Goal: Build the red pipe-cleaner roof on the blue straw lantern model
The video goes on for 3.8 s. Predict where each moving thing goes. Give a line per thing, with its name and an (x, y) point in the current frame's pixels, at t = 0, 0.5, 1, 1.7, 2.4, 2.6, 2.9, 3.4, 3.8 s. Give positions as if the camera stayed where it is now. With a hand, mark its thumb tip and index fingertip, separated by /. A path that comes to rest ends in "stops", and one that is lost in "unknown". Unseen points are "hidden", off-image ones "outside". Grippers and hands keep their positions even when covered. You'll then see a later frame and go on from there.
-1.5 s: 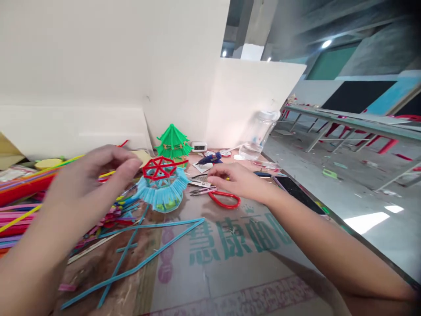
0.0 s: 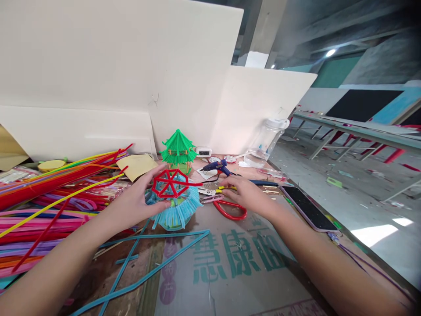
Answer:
left hand: (172, 201)/(166, 166) (171, 202)/(166, 167) (168, 202)/(166, 168) (184, 201)/(183, 173) (182, 201)/(183, 180) (182, 202)/(184, 182) (182, 202)/(183, 181) (178, 204)/(175, 176) (177, 203)/(176, 181)
right hand: (223, 191)/(219, 188) (228, 194)/(224, 192) (218, 205)/(212, 197) (200, 192)/(193, 185) (204, 193)/(196, 192) (204, 191)/(197, 191) (203, 194)/(197, 194) (203, 195)/(193, 191) (203, 194)/(195, 191)

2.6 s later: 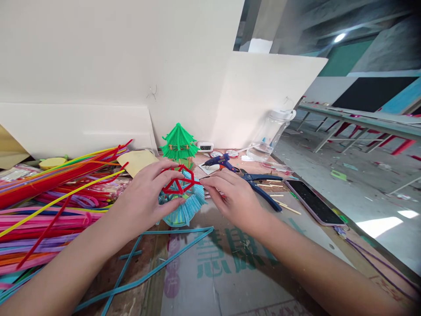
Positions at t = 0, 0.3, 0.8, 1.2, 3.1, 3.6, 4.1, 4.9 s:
blue lantern model with red pipe-cleaner roof frame: (181, 197) (181, 197) (178, 197) (179, 196) (171, 192) (171, 189) (176, 200) (181, 209)
scissors with red and yellow handles: hidden hidden hidden hidden (232, 175) (232, 172) (232, 176) (223, 181)
left hand: (185, 197)/(186, 177) (185, 197)/(185, 176) (181, 200)/(177, 172) (179, 199)/(178, 176) (165, 196)/(167, 160) (159, 173)/(159, 154) (163, 176)/(166, 158) (170, 184)/(171, 164)
right hand: (207, 186)/(200, 186) (206, 189)/(200, 190) (206, 191)/(195, 187) (206, 190)/(197, 186) (247, 175)/(231, 167) (226, 184)/(228, 165) (224, 188)/(224, 169) (218, 187)/(217, 174)

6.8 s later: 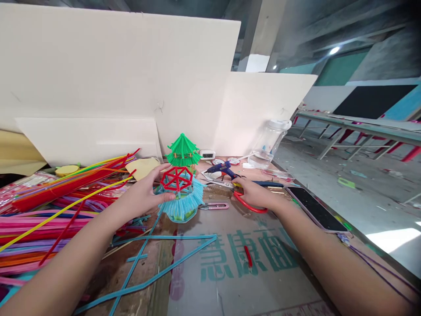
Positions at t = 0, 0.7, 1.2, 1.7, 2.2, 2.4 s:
blue lantern model with red pipe-cleaner roof frame: (180, 194) (182, 196) (180, 197) (182, 198) (188, 205) (191, 207)
left hand: (177, 195)/(171, 164) (168, 175)/(166, 165) (170, 176)/(171, 167) (178, 186)/(180, 178) (181, 193)/(185, 193) (184, 194)/(186, 197)
right hand: (233, 196)/(230, 184) (218, 175)/(214, 179) (195, 161)/(190, 177) (198, 167)/(186, 181) (206, 166)/(198, 177) (196, 177)/(189, 191)

